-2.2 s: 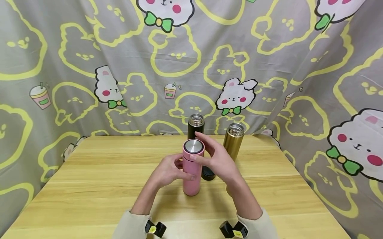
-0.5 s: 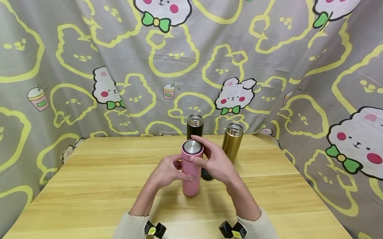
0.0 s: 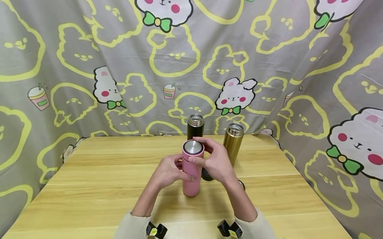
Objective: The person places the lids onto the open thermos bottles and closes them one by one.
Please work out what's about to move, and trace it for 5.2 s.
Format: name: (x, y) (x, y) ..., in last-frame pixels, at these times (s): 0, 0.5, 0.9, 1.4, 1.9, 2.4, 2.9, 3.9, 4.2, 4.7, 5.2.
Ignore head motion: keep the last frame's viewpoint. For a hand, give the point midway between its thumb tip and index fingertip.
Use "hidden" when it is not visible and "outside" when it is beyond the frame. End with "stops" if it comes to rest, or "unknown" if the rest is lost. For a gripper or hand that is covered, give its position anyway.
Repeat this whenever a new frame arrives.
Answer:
pink thermos bottle: (192, 175) (192, 175) (192, 176) (192, 173) (158, 153) (133, 151) (111, 155) stops
pink lid with steel top: (193, 149) (193, 149) (193, 150) (191, 147) (151, 129) (127, 127) (100, 130) stops
left hand: (194, 171) (194, 171) (194, 171) (193, 168) (160, 147) (133, 145) (108, 147) (98, 147) (97, 151) (119, 161) (148, 151)
right hand: (191, 149) (191, 149) (190, 149) (194, 145) (201, 144) (201, 144) (201, 145) (203, 145) (205, 144) stops

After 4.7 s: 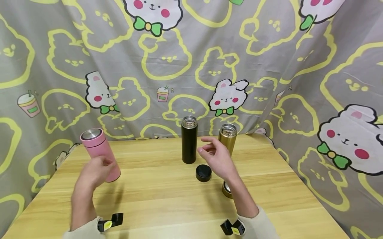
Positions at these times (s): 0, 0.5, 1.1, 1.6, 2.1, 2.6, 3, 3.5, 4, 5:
black thermos lid: (203, 173) (203, 173) (203, 173) (203, 173) (198, 172) (199, 172) (201, 165) (201, 160) stops
left hand: (113, 165) (141, 154) (161, 154) (176, 162) (184, 170) (180, 170) (169, 163) (166, 159) (177, 151) (191, 137)
right hand: (200, 144) (200, 143) (198, 153) (195, 165) (198, 171) (201, 174) (201, 167) (201, 163) stops

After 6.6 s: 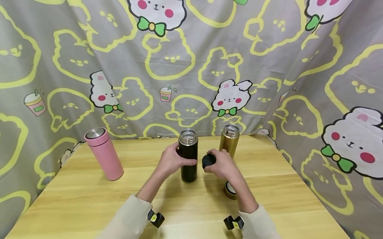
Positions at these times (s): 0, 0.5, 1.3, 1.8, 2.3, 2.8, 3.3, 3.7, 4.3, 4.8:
black thermos bottle: (189, 157) (188, 165) (189, 167) stops
black thermos lid: (209, 161) (209, 161) (209, 161) (210, 159) (212, 152) (213, 141) (209, 137) (207, 135) (194, 140) (191, 140)
left hand: (192, 155) (193, 163) (191, 161) (191, 163) stops
right hand: (207, 162) (207, 163) (206, 163) (207, 159) (210, 152) (212, 141) (208, 136) (206, 134) (193, 139) (190, 140)

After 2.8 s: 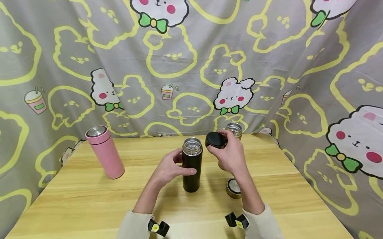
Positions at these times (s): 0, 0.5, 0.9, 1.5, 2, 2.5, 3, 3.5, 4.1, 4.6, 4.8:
black thermos lid: (215, 140) (212, 136) (209, 134) (196, 139) (194, 139) stops
right hand: (214, 140) (211, 134) (209, 133) (196, 137) (193, 138) stops

